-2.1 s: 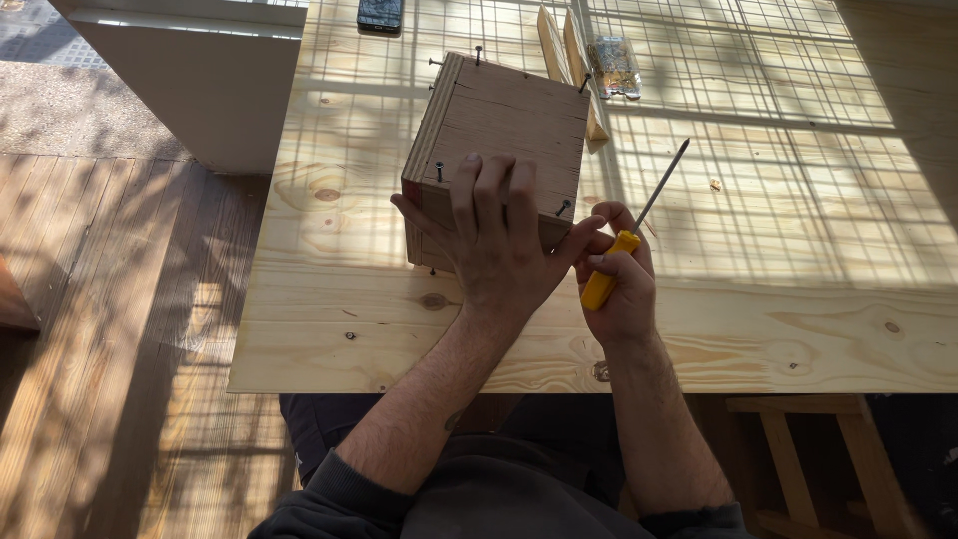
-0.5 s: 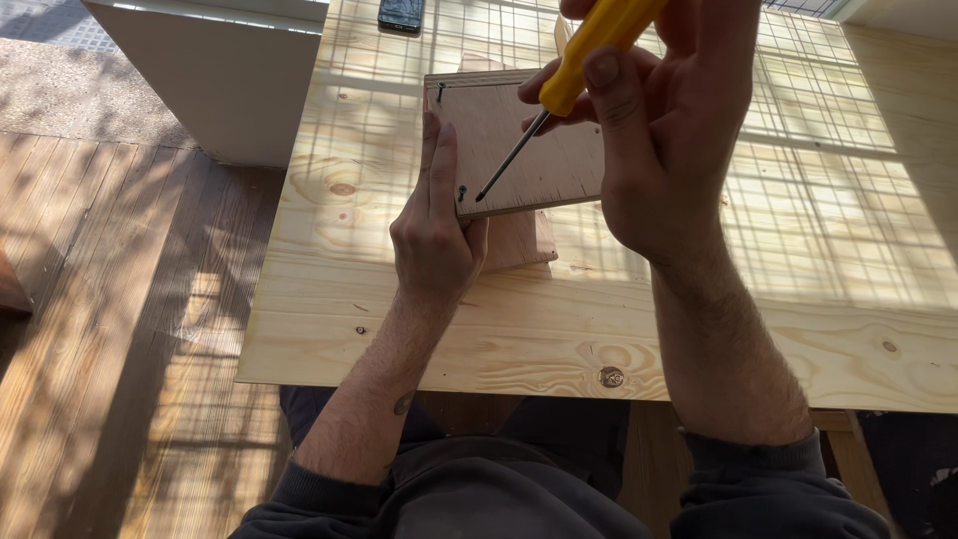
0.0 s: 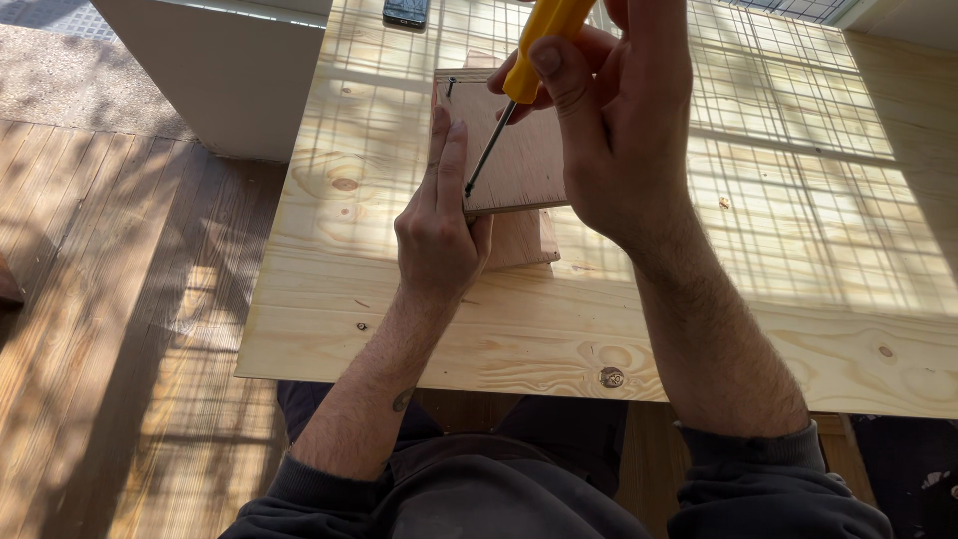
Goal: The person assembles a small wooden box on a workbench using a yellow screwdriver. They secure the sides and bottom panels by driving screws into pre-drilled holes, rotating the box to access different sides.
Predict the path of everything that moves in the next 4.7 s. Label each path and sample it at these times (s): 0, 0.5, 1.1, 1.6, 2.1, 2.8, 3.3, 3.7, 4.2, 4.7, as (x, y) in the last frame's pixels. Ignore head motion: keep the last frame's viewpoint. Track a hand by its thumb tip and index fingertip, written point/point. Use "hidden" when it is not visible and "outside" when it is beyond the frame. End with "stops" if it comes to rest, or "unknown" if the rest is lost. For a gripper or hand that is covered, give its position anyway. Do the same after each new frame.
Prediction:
plywood box with screws: (513, 163) (513, 163) (513, 165) (511, 167) (510, 168) (507, 170) (495, 181) (507, 170) stops
yellow screwdriver: (524, 79) (521, 86) (486, 99) hidden hidden (472, 112) (459, 121) (465, 119) (472, 117) (494, 115)
right hand: (542, 37)/outside (544, 42)/outside outside/(508, 17) unknown

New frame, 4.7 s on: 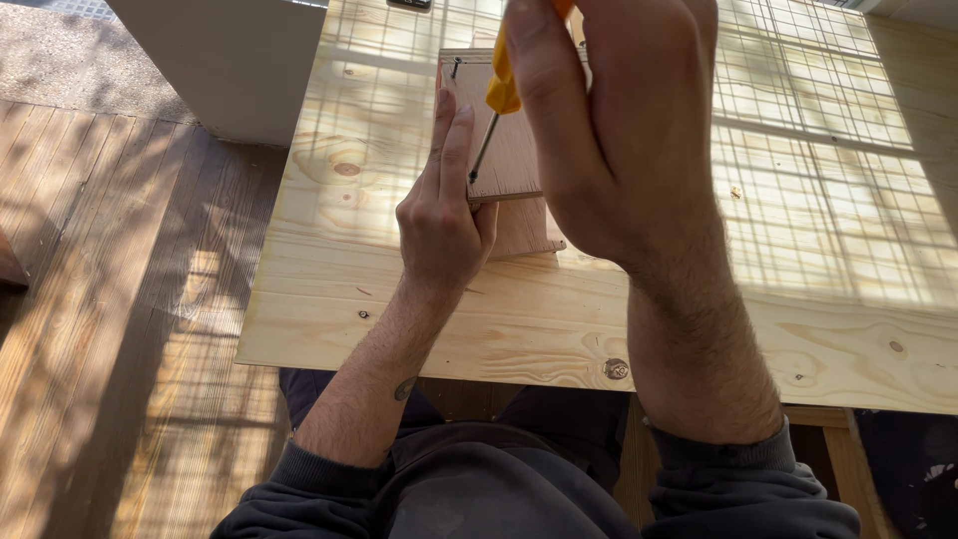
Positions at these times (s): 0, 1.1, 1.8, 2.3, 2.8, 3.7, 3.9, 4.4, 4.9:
plywood box with screws: (513, 159) (500, 174) (497, 177) (534, 207) (556, 148) (520, 169) (519, 168) (519, 167) (527, 221)
yellow screwdriver: (504, 93) (483, 102) (470, 104) (478, 63) (485, 81) (494, 100) (475, 111) (501, 109) hidden
right hand: outside/(523, 38) (416, 14)/(508, 33) (436, 43)/(460, 26) (468, 67)/(504, 18) (559, 162)/(529, 118) (565, 171)/(516, 105) (558, 168)/(514, 106) (562, 170)/(517, 114) (559, 174)/(527, 139)

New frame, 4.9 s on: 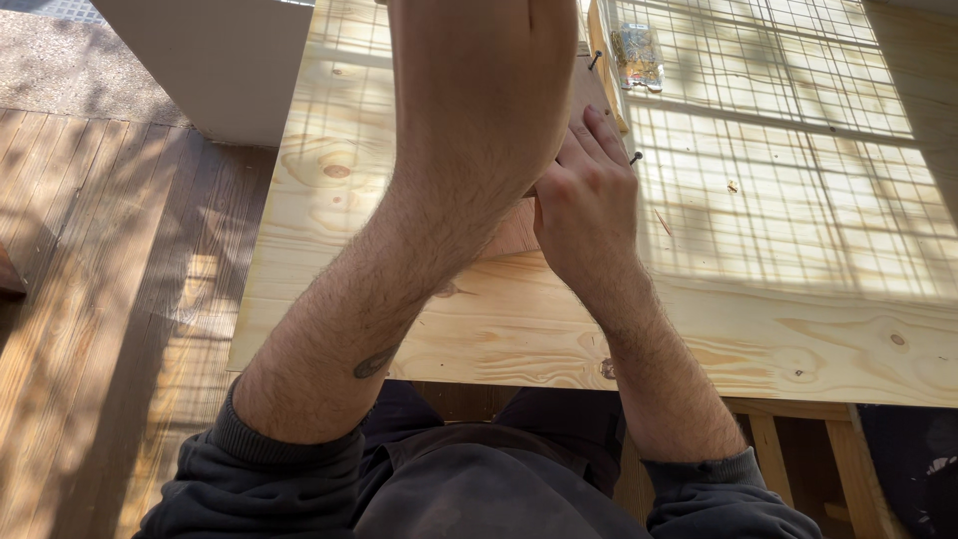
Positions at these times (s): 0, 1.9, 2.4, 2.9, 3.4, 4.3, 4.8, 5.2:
plywood box with screws: (518, 222) (507, 169) (506, 167) (504, 230) (505, 207) (503, 163) (503, 171) (526, 207)
yellow screwdriver: hidden (478, 83) (459, 104) hidden hidden (435, 72) (468, 142) (469, 138)
left hand: (373, 156)/(375, 178) outside/(486, 15) outside/(487, 15) unknown
right hand: (550, 173)/(516, 138) (547, 164)/(499, 106) (545, 164)/(499, 105) (545, 164)/(517, 121) (550, 164)/(509, 108) (548, 162)/(499, 97) (540, 154)/(503, 106) (537, 157)/(515, 119)

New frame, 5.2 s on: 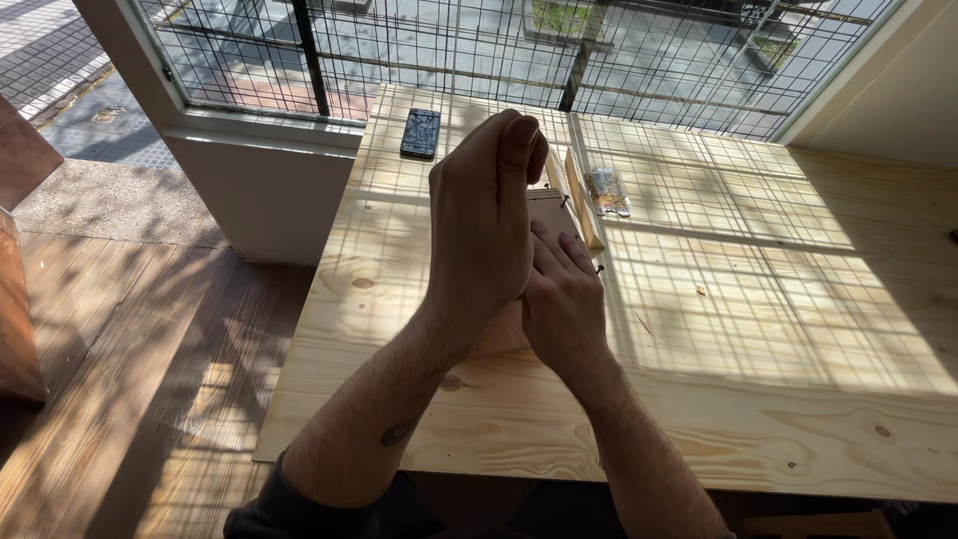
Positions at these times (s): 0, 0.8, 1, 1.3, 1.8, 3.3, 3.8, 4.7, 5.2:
plywood box with screws: (516, 311) (499, 313) (497, 289) (503, 314) (499, 288) (505, 275) (512, 274) (514, 280) (526, 281)
yellow screwdriver: (471, 266) (473, 262) (473, 261) (478, 252) (487, 235) (420, 250) (528, 239) (631, 229) (553, 198)
left hand: (522, 117)/(535, 182) (505, 117)/(510, 184) (517, 125)/(485, 202) (546, 118)/(545, 198) (517, 110)/(495, 195) (357, 162)/(399, 230) (548, 465)/(560, 464) (483, 305)/(439, 230) (520, 306)/(484, 252)
right hand: (523, 275)/(506, 249) (523, 272)/(502, 245) (520, 275)/(495, 245) (522, 277)/(500, 244) (522, 274)/(494, 239) (532, 287)/(500, 234) (487, 448)/(466, 409) (622, 231)/(612, 216) (565, 187)/(603, 108)

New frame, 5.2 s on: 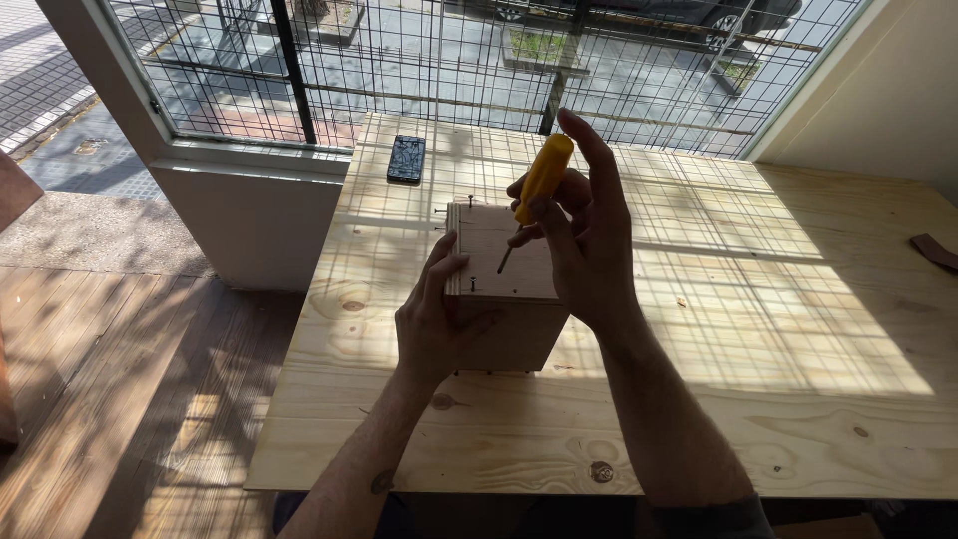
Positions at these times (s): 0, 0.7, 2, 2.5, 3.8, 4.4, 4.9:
yellow screwdriver: (530, 207) (509, 198) (483, 208) (490, 265) (503, 225) (506, 226) (491, 239)
left hand: (504, 314)/(468, 262) (501, 314)/(465, 267) (469, 129)/(491, 89) (509, 106)/(512, 165) (527, 85)/(501, 161) (551, 85)/(521, 151) (499, 82)/(495, 153)
right hand: (540, 195)/(572, 123) (521, 174)/(547, 101) (482, 180)/(507, 112) (488, 340)/(500, 246) stops

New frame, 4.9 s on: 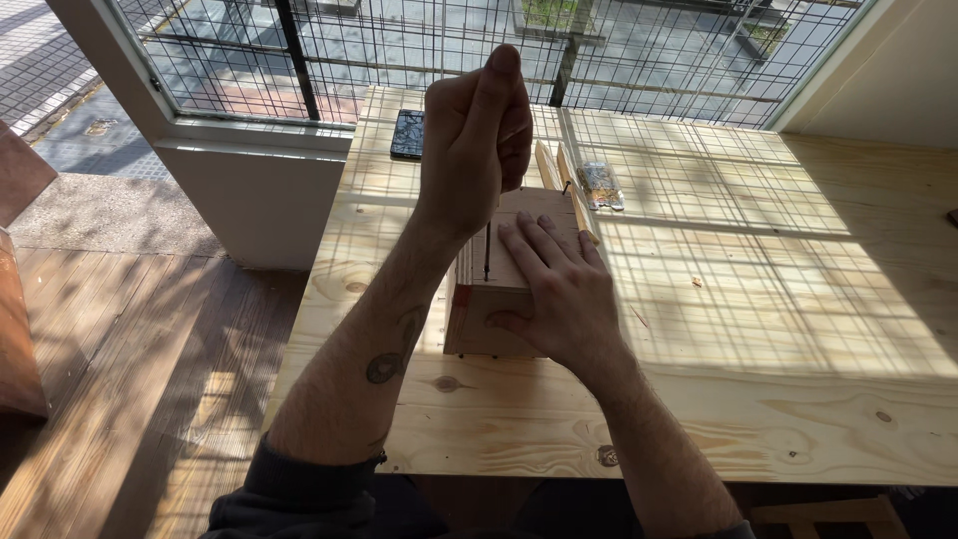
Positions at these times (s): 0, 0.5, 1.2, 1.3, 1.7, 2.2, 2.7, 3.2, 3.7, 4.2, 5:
plywood box with screws: (506, 277) (514, 293) (516, 288) (510, 280) (518, 293) (508, 278) (517, 275) (517, 275) (484, 266) (510, 308) (519, 354)
yellow screwdriver: (489, 228) (491, 236) (493, 248) (493, 249) (499, 235) (506, 215) (498, 373) (597, 387) (565, 323) (495, 347) (657, 423)
left hand: (495, 52)/(494, 132) (550, 71)/(550, 133) (518, 71)/(515, 136) (531, 67)/(517, 145) (588, 77)/(577, 150) (566, 93)/(560, 159) (538, 430)/(548, 408) (529, 363)/(527, 322) (440, 322)/(435, 266) (414, 342)/(416, 303) (460, 436)/(459, 420)
right hand: (491, 323)/(506, 226) (483, 316)/(509, 238) (481, 317)/(510, 238) (487, 322)/(508, 240) (484, 317)/(508, 240) (490, 323)/(506, 231) (548, 349)/(520, 328) (599, 366)/(587, 368) (530, 324)/(535, 306) (536, 366)/(508, 347) (629, 404)/(621, 371)

